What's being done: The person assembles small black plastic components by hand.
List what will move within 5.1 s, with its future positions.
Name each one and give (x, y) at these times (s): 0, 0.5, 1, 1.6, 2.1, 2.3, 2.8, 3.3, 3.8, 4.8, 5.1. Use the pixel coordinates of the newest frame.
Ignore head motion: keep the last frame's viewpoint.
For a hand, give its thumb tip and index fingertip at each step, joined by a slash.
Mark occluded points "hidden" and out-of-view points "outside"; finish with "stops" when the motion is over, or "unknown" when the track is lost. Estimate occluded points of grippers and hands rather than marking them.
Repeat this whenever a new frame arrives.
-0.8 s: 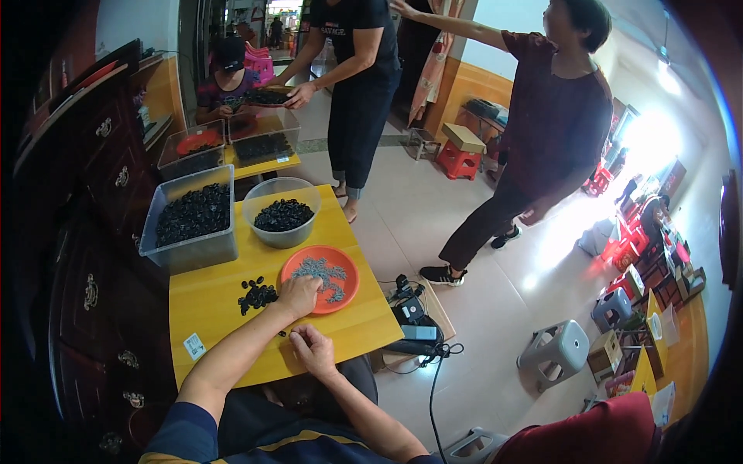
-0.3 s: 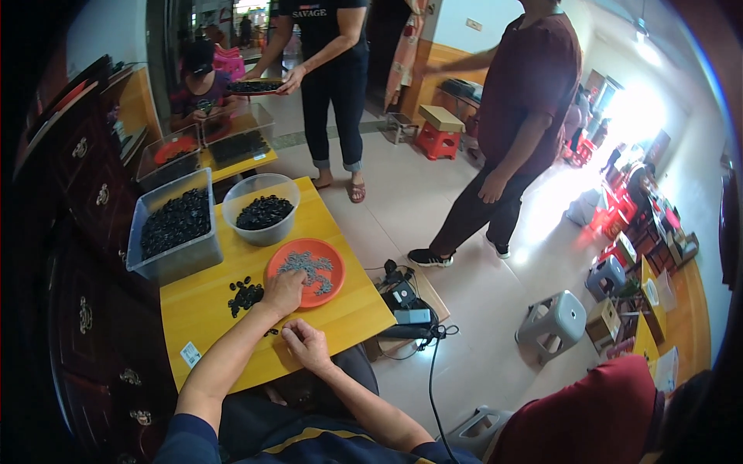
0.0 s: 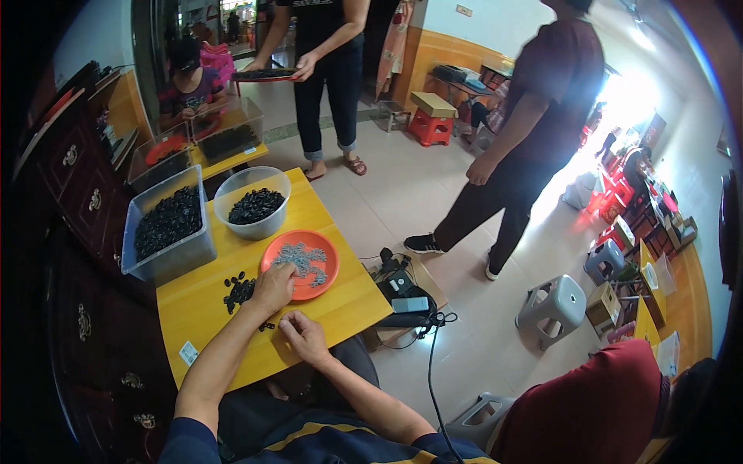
small black plastic component: hidden hidden hidden hidden hidden hidden hidden (269, 330) (247, 331) stops
small grey metal pin: hidden (284, 302) hidden hidden hidden (276, 325) (269, 328) hidden hidden hidden hidden
left hand: (291, 279)/(292, 273) (281, 304)/(282, 297) (280, 331)/(281, 321) (277, 332)/(277, 322) (275, 330)/(273, 320) (273, 326)/(270, 323) (265, 327)/(263, 330) (267, 333)/(266, 331) (242, 330)/(242, 334) (219, 345)/(219, 348) (241, 336)/(242, 339)
right hand: (282, 322)/(284, 322) (288, 318)/(284, 316) (289, 319)/(285, 324) (283, 324)/(281, 332) (280, 320)/(279, 329) (280, 319)/(279, 328) (272, 325)/(273, 330) (272, 326)/(273, 332) (277, 319)/(276, 326) (303, 273)/(302, 268) (288, 313)/(289, 312)

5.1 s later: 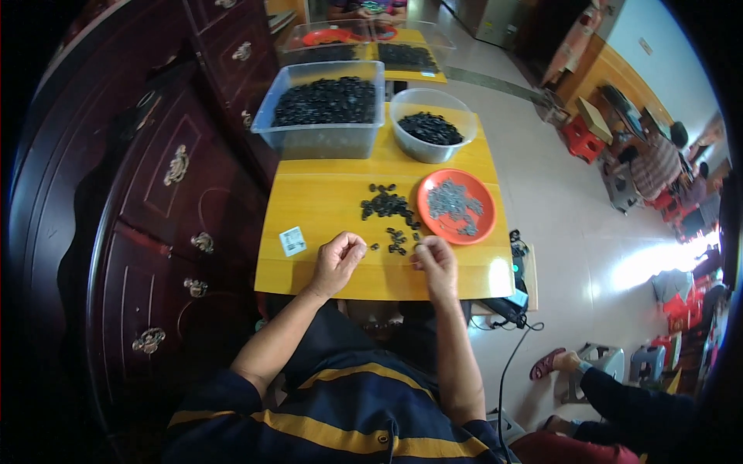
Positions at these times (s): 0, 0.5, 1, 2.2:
small black plastic component: hidden (395, 251) (399, 254) (412, 259)
left hand: (360, 248)/(358, 251) (385, 254)/(384, 255) (396, 249)/(393, 253) (404, 253)/(403, 256)
right hand: (419, 246)/(420, 245) (401, 255)/(402, 253) (402, 258)/(402, 252) (415, 261)/(417, 257)

